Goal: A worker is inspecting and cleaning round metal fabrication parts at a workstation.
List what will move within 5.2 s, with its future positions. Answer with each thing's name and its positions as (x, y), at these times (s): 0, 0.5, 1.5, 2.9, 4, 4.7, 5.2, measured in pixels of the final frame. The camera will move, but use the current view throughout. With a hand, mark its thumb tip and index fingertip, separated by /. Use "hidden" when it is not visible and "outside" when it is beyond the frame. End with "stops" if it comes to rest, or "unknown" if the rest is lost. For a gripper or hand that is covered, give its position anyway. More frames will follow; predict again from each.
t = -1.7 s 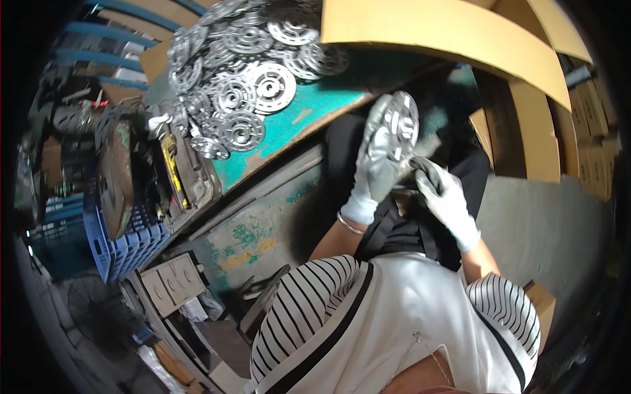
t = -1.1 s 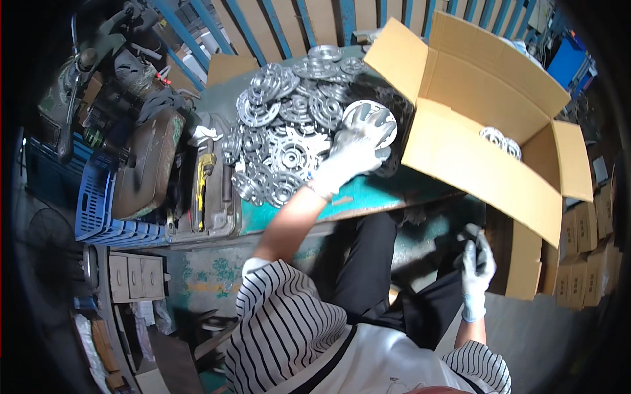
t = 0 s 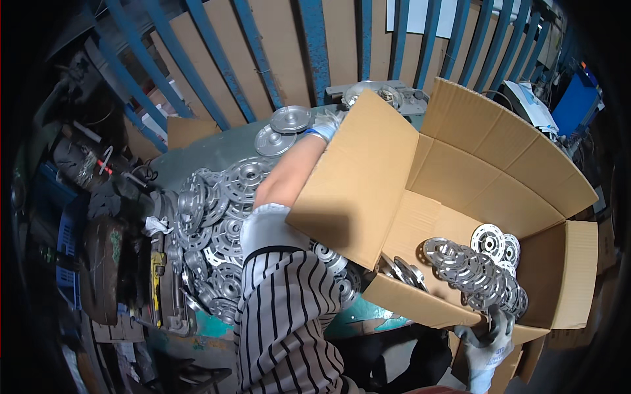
round slotted metal disc: hidden hidden (436, 253) outside (365, 390) (366, 385) (368, 377)
left hand: (347, 136)/(342, 135) (338, 140)/(333, 133) (219, 258)/(212, 219) outside/(380, 393) outside/(378, 387) outside/(372, 381) (349, 391)/(355, 373)
right hand: (460, 328)/(495, 308) (457, 332)/(496, 309) (449, 246)/(448, 228) outside outside outside outside

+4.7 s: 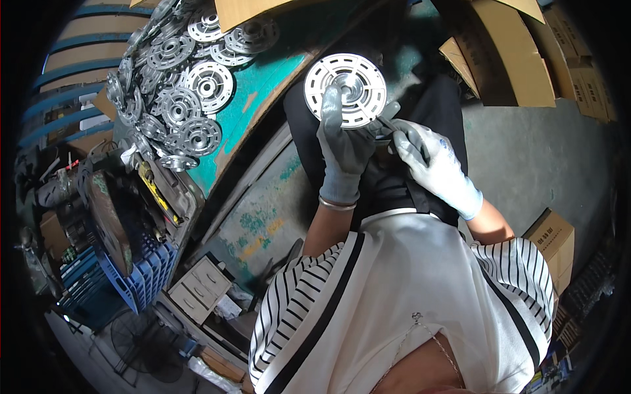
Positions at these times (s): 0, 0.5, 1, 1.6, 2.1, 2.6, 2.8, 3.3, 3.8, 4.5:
round slotted metal disc: (345, 92) (347, 89) (341, 93) (347, 102) (343, 105) (239, 128) (162, 142) (145, 130) hidden hidden
thin metal scraper tool: (392, 128) (388, 134) (413, 81) (400, 83) (392, 80) (377, 87) (380, 71) outside outside hidden
left hand: (380, 112)/(351, 86) (339, 118)/(332, 94) (334, 112)/(335, 85) (383, 129)/(352, 89) (293, 114)/(333, 91) (229, 130)/(223, 108) (172, 122)/(144, 145) (154, 111)/(128, 141) (232, 111)/(192, 116) (239, 128)/(220, 101)
right hand: (395, 145)/(391, 127) (392, 148)/(391, 129) (412, 88)/(397, 80) (404, 97)/(388, 90) (387, 106)/(382, 92) (374, 101)/(367, 88) (383, 79)/(371, 63) outside outside unknown

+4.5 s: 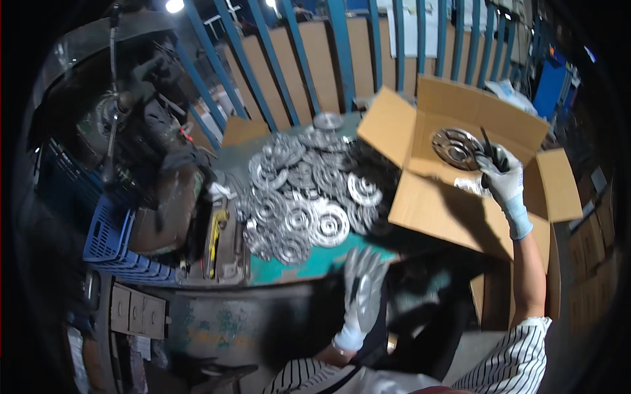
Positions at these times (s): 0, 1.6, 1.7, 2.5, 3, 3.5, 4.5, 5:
round slotted metal disc: (458, 149) (403, 288) (404, 291) (406, 305) (391, 284) (396, 286) (394, 279) (398, 280)
thin metal scraper tool: (489, 147) (449, 304) (450, 303) (440, 280) (426, 309) (408, 317) (413, 321) (417, 316)
left hand: (364, 278)/(355, 250) (368, 290)/(394, 281) (381, 294)/(396, 282) (364, 290)/(404, 294) (404, 299)/(405, 281) (416, 303)/(405, 280) (393, 306)/(393, 290) (386, 276)/(409, 269)
right hand: (474, 160)/(476, 154) (454, 313)/(438, 311) (456, 313)/(440, 309) (435, 294)/(428, 291) (424, 317)/(416, 314) (409, 329)/(409, 322) (413, 332)/(416, 326) (416, 331)/(418, 319)

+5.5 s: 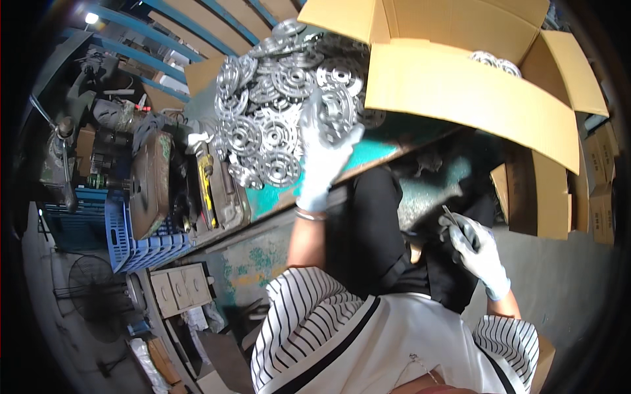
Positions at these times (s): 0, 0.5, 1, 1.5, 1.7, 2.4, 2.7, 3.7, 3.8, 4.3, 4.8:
round slotted metal disc: hidden (468, 67) (464, 70) (451, 83) (442, 163) (437, 192) (438, 196) (430, 200) (429, 201) (414, 187) (411, 185)
thin metal scraper tool: (453, 220) (493, 35) (466, 44) (504, 69) (495, 152) (491, 203) (489, 205) (481, 198) (475, 194) (435, 236) (440, 239)
left hand: (360, 126)/(332, 92) (328, 52)/(322, 26) (332, 115)/(304, 86) (387, 159)/(391, 134) (360, 168)/(425, 151) (372, 191)/(432, 173) (376, 199)/(435, 172) (393, 189)/(429, 187) (419, 209)/(430, 196) (413, 220)/(412, 209) (402, 204)/(408, 189)
right hand: (457, 231)/(451, 220) (498, 47)/(496, 47) (468, 54)/(466, 52) (499, 83)/(481, 75) (485, 161)/(476, 152) (498, 202)/(475, 194) (489, 206)/(473, 197) (472, 206)/(463, 202) (469, 202)/(462, 198) (436, 250)/(437, 242) (438, 252)/(441, 240)

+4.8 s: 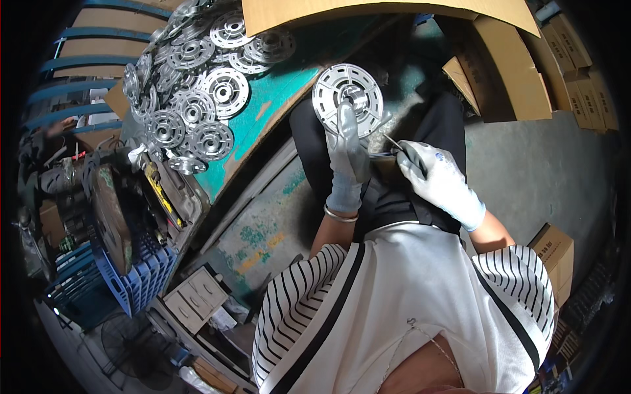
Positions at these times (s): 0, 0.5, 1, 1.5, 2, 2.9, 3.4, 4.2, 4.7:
thin metal scraper tool: (397, 145) (389, 142) (406, 138) (400, 107) (380, 147) (378, 145) (377, 146) (376, 143) (423, 106)
left hand: (339, 122)/(341, 105) (355, 138)/(337, 121) (317, 133)/(335, 115) (367, 145)/(357, 125) (366, 133)/(357, 115) (368, 124)/(360, 106) (356, 119)/(356, 103) (356, 132)/(340, 108) (346, 122)/(337, 97)
right hand: (401, 160)/(400, 146) (395, 158)/(395, 149) (410, 145)/(402, 132) (390, 114)/(387, 122) (387, 162)/(385, 159) (381, 157)/(383, 156) (382, 158)/(383, 158) (382, 154)/(379, 147) (420, 117)/(411, 109)

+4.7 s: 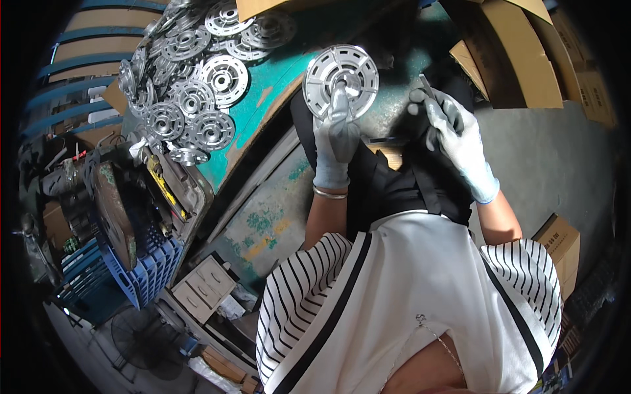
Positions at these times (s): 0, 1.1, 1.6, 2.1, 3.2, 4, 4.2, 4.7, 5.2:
round slotted metal disc: (341, 83) (362, 95) (358, 101) (361, 108) (133, 140) hidden hidden hidden hidden
round slotted metal disc: hidden hidden hidden hidden hidden outside outside hidden (305, 33)
thin metal scraper tool: (430, 93) (406, 77) (414, 93) (405, 97) (388, 4) outside hidden hidden outside
left hand: (350, 110)/(340, 84) (368, 125)/(362, 95) (368, 133)/(356, 108) (357, 141)/(346, 94) (143, 121)/(130, 130) (225, 103)/(198, 96) (230, 99)/(202, 90) (254, 58)/(228, 41) (217, 65)/outside
right hand: (428, 104)/(417, 96) (410, 90)/(394, 82) (413, 99)/(400, 101) (406, 102)/(394, 106) (401, 18)/(389, 16) outside outside unknown

